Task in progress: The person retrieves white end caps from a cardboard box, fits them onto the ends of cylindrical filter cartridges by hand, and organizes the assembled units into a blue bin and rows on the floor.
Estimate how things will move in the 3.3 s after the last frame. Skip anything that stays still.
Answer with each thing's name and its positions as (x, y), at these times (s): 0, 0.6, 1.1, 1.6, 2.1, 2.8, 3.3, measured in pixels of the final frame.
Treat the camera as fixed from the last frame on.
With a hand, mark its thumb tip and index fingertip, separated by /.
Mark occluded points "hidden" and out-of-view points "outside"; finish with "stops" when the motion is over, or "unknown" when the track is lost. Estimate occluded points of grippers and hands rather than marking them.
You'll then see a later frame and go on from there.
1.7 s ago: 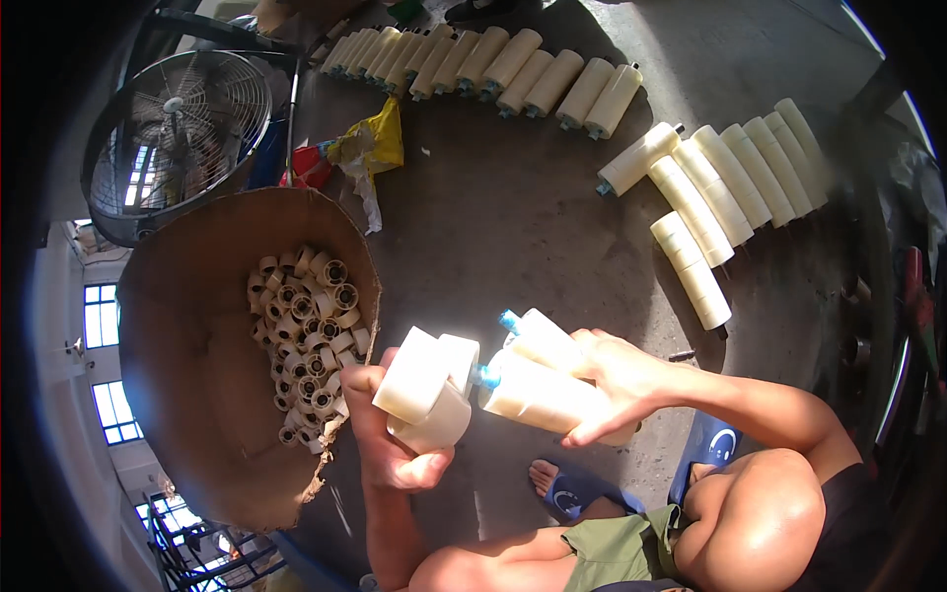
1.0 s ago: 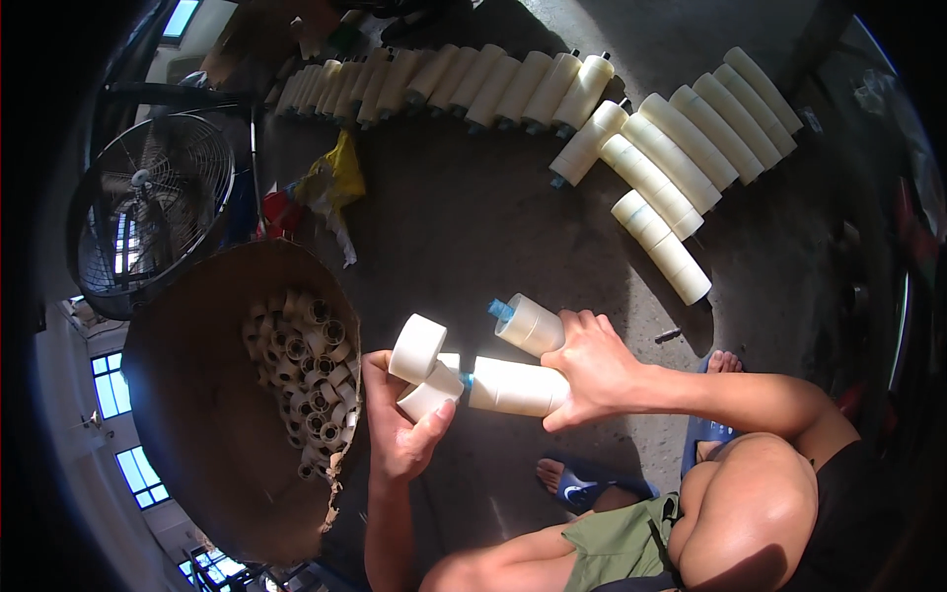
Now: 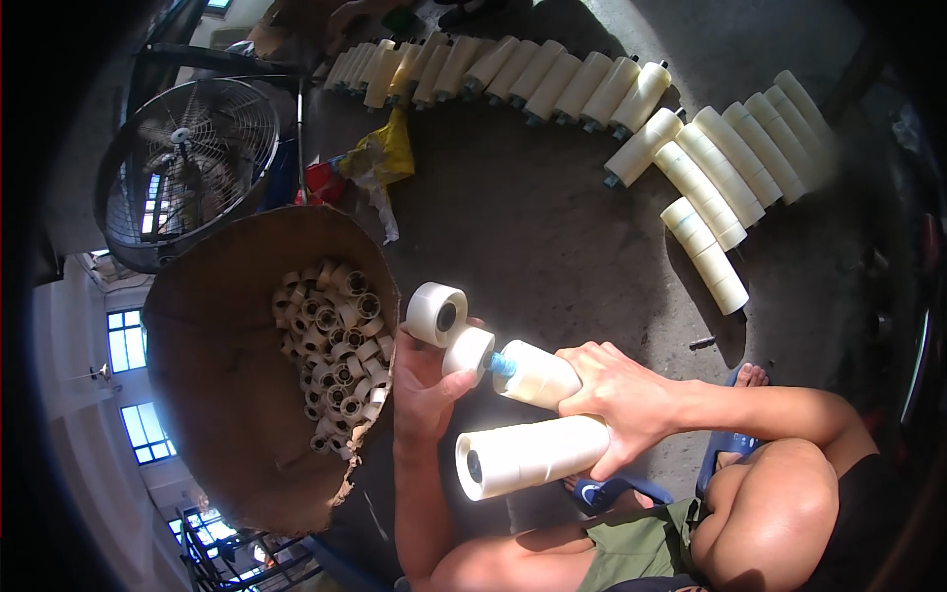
cream cylindrical cartridge: (540, 453) (576, 409) (635, 321) (640, 287) (652, 299) stops
cream cylindrical cartridge: (545, 377) (575, 366) (656, 290) (664, 267) (685, 287) stops
cream cylindrical cartridge: (644, 147) (644, 147) (644, 147) (644, 147) (644, 147) (644, 147) (628, 175)
cream cylindrical cartridge: (641, 98) (641, 98) (641, 98) (641, 98) (643, 103) (633, 117) (621, 133)
white end cap: (476, 465) (520, 373) (597, 289) (611, 243) stops
white end cap: (468, 355) (544, 339) (639, 265) (642, 239) stops
white end cap: (436, 314) (514, 316) (442, 312) (602, 339) (610, 360) stops
left hand: (471, 374)/(435, 308) (535, 376)/(515, 324) (453, 324)/(448, 300) (588, 333)/(576, 308) (630, 365)/(607, 338) (622, 354)/(599, 335) (628, 355)/(603, 338)
right hand: (598, 461)/(583, 414) (609, 469)/(592, 430) (635, 363)/(656, 328) (663, 307)/(666, 267) (673, 100)/(644, 89) (657, 128)/(640, 99) (655, 159)/(623, 116)

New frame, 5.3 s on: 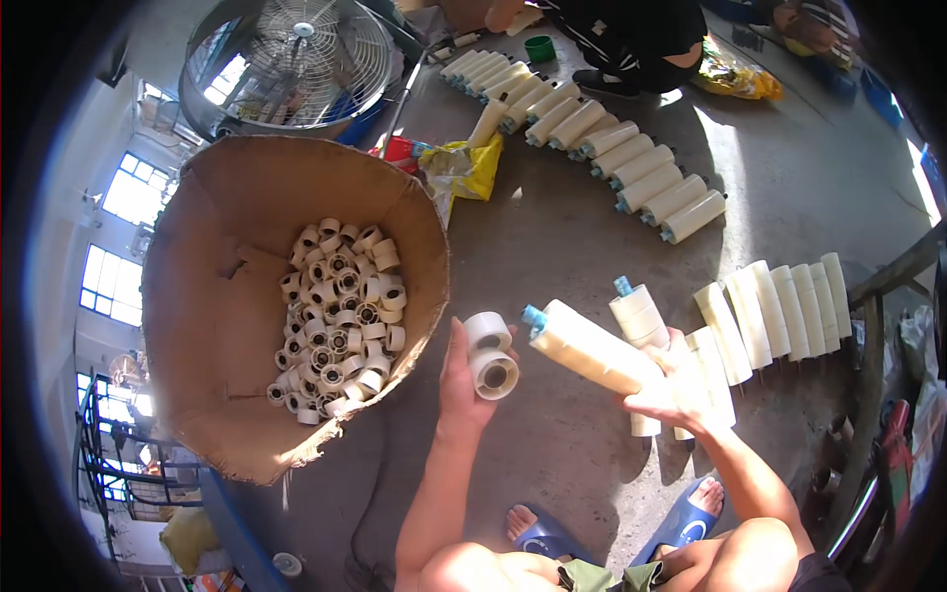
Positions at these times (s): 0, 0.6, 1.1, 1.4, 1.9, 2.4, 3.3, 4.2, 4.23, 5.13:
cream cylindrical cartridge: (595, 352) (588, 381) (595, 388) (603, 398) (583, 408) (536, 493) (599, 393) (647, 363) (668, 359) (806, 299)
cream cylindrical cartridge: (642, 323) (634, 343) (648, 340) (651, 345) (623, 369) (575, 424) (573, 457) (613, 401) (637, 387) (637, 387)
white end cap: (487, 333) (491, 360) (503, 369) (519, 384) (522, 383) (457, 502) (587, 328) (645, 305) (668, 301) (797, 265)
white end cap: (496, 376) (497, 396) (499, 407) (496, 418) (446, 369) (522, 377) (555, 401) (629, 340) stops
left hand: (451, 321)/(490, 324) (452, 343)/(490, 344) (486, 357)/(505, 345) (511, 383)/(518, 356) (410, 327)/(444, 328) (519, 381)/(522, 348) (555, 390)/(560, 370) (584, 388)/(592, 383) (580, 385)/(589, 379) (545, 396)/(561, 397)
right hand: (626, 407)/(638, 358) (618, 431)/(633, 379) (634, 428)/(649, 381) (640, 434)/(650, 385) (617, 462)/(620, 405) (595, 515)/(580, 465) (614, 453)/(580, 444) (635, 438)/(620, 428) (650, 430)/(635, 420) (803, 338)/(836, 314)

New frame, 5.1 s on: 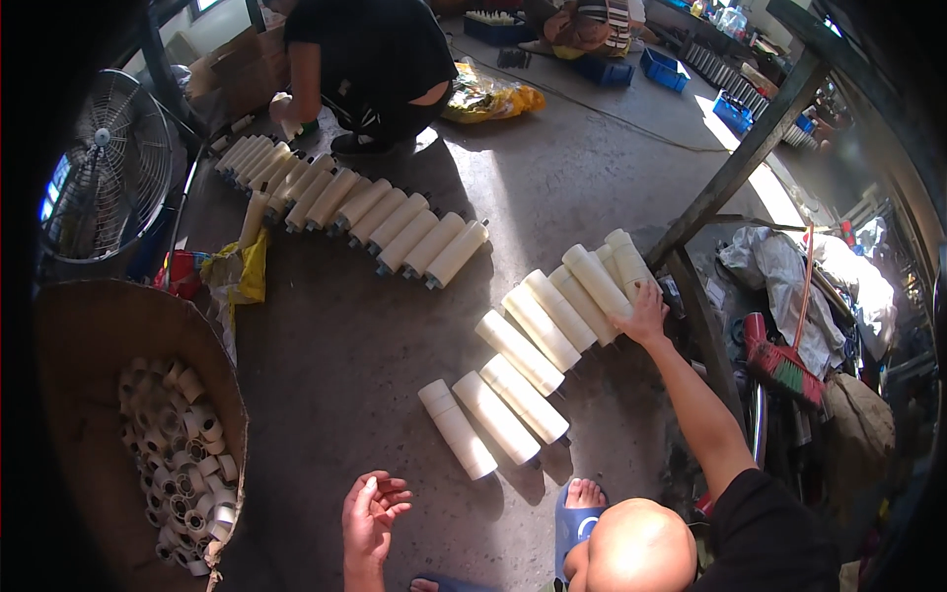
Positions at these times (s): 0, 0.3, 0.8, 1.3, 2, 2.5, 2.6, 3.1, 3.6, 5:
cream cylindrical cartridge: (457, 253) (457, 253) (457, 253) (467, 270) (469, 296) (450, 285) (425, 281) (391, 380) (391, 443) (447, 362)
cream cylindrical cartridge: (434, 244) (434, 244) (434, 244) (439, 248) (443, 272) (433, 248) (412, 238) (358, 331) (364, 394) (484, 366)
white end cap: hidden hidden hidden hidden hidden (146, 369) (132, 368) (257, 462) (314, 463) (429, 271)
white end cap: hidden hidden hidden hidden hidden (162, 367) (147, 376) (417, 464) (417, 464) hidden
left hand: (369, 479)/(384, 474) (368, 479)/(384, 474) (373, 477)/(382, 474) (229, 434)/(230, 432) (210, 404)/(189, 379) (168, 371)/(150, 362) (134, 373)/(136, 356) (229, 452)/(251, 441) (338, 479)/(307, 434) (446, 416)/(457, 363)
right hand: (613, 317)/(640, 281) (611, 313)/(629, 274) (492, 279)/(475, 247) (485, 266)/(463, 253) (494, 296)/(477, 276) (473, 300)/(454, 273) (453, 301)/(432, 270) (411, 413)/(384, 375) (423, 463)/(391, 419) (470, 383)/(444, 372)

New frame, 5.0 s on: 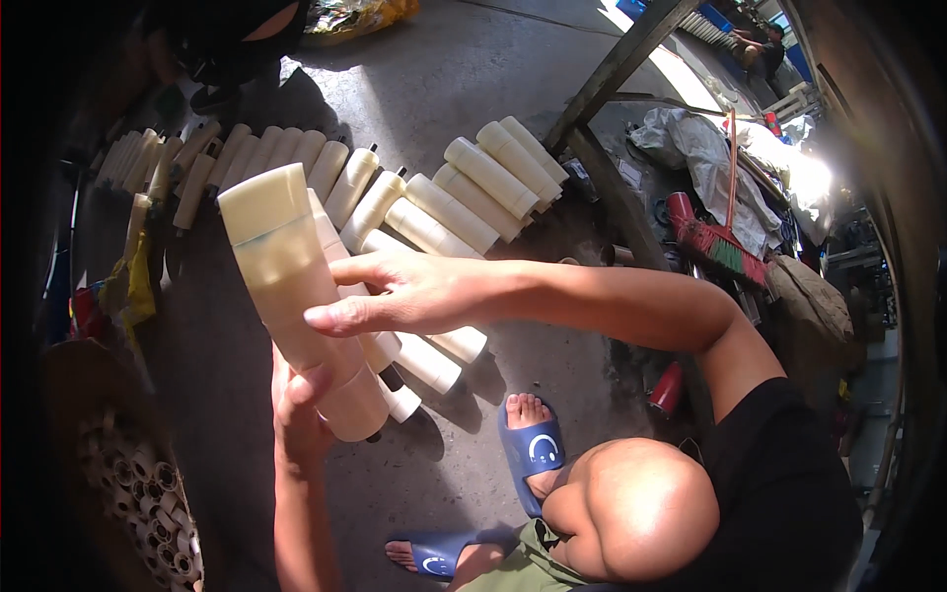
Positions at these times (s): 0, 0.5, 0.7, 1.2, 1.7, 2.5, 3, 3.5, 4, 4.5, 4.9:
cream cylindrical cartridge: (394, 395) (394, 395) (394, 395) (394, 395) (394, 395) (394, 395) (394, 395) (377, 369) stops
cream cylindrical cartridge: (303, 303) (373, 350) (344, 357) (369, 377) (381, 388) (443, 332) (490, 247) (462, 189) hidden hidden hidden
cream cylindrical cartridge: (352, 296) (426, 339) (403, 349) (442, 361) (456, 367) (464, 289) (469, 256) (457, 221) stops
white end cap: (266, 204) (357, 296) (333, 300) (377, 296) (394, 291) (405, 270) (470, 193) (449, 169) hidden hidden hidden
white end cap: hidden (575, 276) (567, 275) (514, 231) (476, 252) hidden hidden (431, 194) hidden hidden hidden
left hand: (321, 368)/(334, 300) (359, 394)/(413, 315) (343, 405)/(395, 318) (378, 413)/(425, 322) (391, 418)/(438, 328) (462, 359)/(422, 314) (484, 326)/(459, 299) (376, 343)/(364, 339) (232, 479)/(219, 459) (155, 452)/(137, 449) (160, 439)/(145, 442)
right hand: (325, 322)/(317, 315) (567, 279)/(573, 260) (568, 287)/(564, 265) (519, 232)/(504, 217) (493, 253)/(451, 241) (447, 371)/(449, 296) (497, 266)/(482, 245) (444, 229)/(446, 170) (411, 209)/(368, 183) (419, 201)/(384, 180) (424, 198)/(395, 177)

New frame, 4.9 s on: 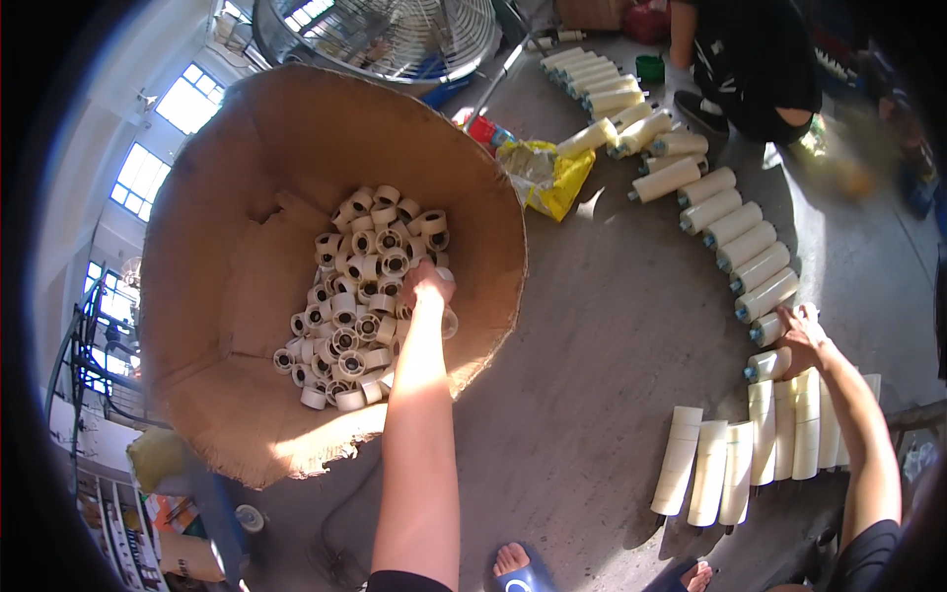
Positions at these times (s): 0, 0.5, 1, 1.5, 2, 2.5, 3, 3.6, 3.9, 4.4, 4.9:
cream cylindrical cartridge: (772, 363) (799, 326) (663, 463) (653, 489) (648, 487) (622, 500) (646, 521) (590, 499) (596, 485) (607, 492) (614, 549)
cream cylindrical cartridge: (774, 326) (825, 278) (715, 418) (697, 445) (704, 453) (672, 470) (690, 490) (630, 468) (635, 445) (637, 454) (629, 505)
white end cap: (441, 277) (462, 310) (600, 439) (620, 468) (593, 449) (564, 446) (533, 432) (567, 465) (584, 485) (596, 486) (607, 547)
white end cap: hidden (442, 381) (588, 452) (598, 486) (574, 462) (553, 493) (533, 494) (560, 475) (574, 506) (545, 486) (556, 453)
left hand: (447, 284)/(427, 267) (423, 332)/(469, 301) (626, 485)/(631, 413) (623, 508)/(661, 450) (616, 485)/(618, 434) (595, 452)/(603, 439) (548, 410)/(598, 435) (593, 503)/(607, 451) (596, 524)/(628, 477) (567, 466)/(572, 442) (541, 420)/(566, 413)
right hand: (799, 376)/(796, 337) (791, 371)/(797, 330) (657, 496)/(680, 447) (647, 513)/(669, 468) (646, 519)/(668, 474) (624, 535)/(643, 486) (635, 562)/(638, 515) (592, 533)/(605, 487) (594, 504)/(609, 472) (599, 512)/(611, 476) (595, 579)/(605, 530)

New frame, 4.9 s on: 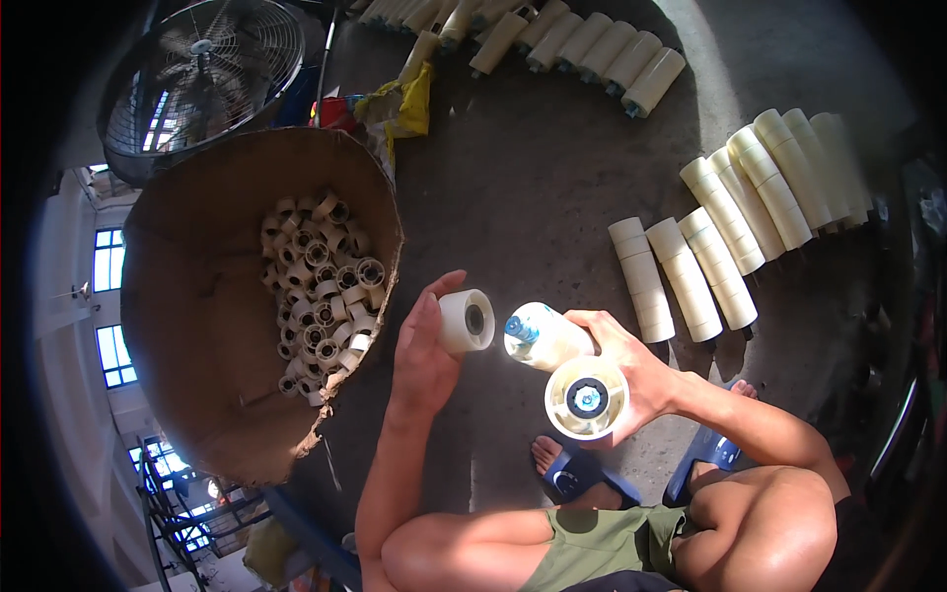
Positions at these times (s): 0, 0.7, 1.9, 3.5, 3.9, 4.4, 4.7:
cream cylindrical cartridge: (642, 280) (642, 280) (642, 280) (642, 280) (614, 292) (623, 291) (626, 294)
cream cylindrical cartridge: (589, 397) (551, 385) (611, 391) (715, 223) (704, 238) stops
cream cylindrical cartridge: (550, 339) (546, 326) (599, 332) (753, 193) (756, 209) (760, 220) (760, 220)
white end cap: (626, 229) (626, 229) (626, 229) (626, 229) (596, 247) (602, 250) (602, 254)
white end cap: (586, 398) (528, 395) (622, 408) (689, 187) (677, 198) stops
white end cap: (466, 321) (511, 325) (585, 327) (729, 163) (729, 164) (736, 179) (736, 179)
left hand: (423, 296)/(461, 281) (535, 334)/(523, 292) (605, 341)/(595, 300) (615, 305)/(590, 293) (635, 318)/(616, 305) (628, 315)/(613, 298) (602, 323)/(603, 321)
right hand: (587, 438)/(560, 378) (584, 399)/(566, 360) (596, 388)/(582, 349) (719, 258)/(763, 198) (704, 258)/(740, 197) (703, 140)/(680, 89) (697, 96)/(671, 68)

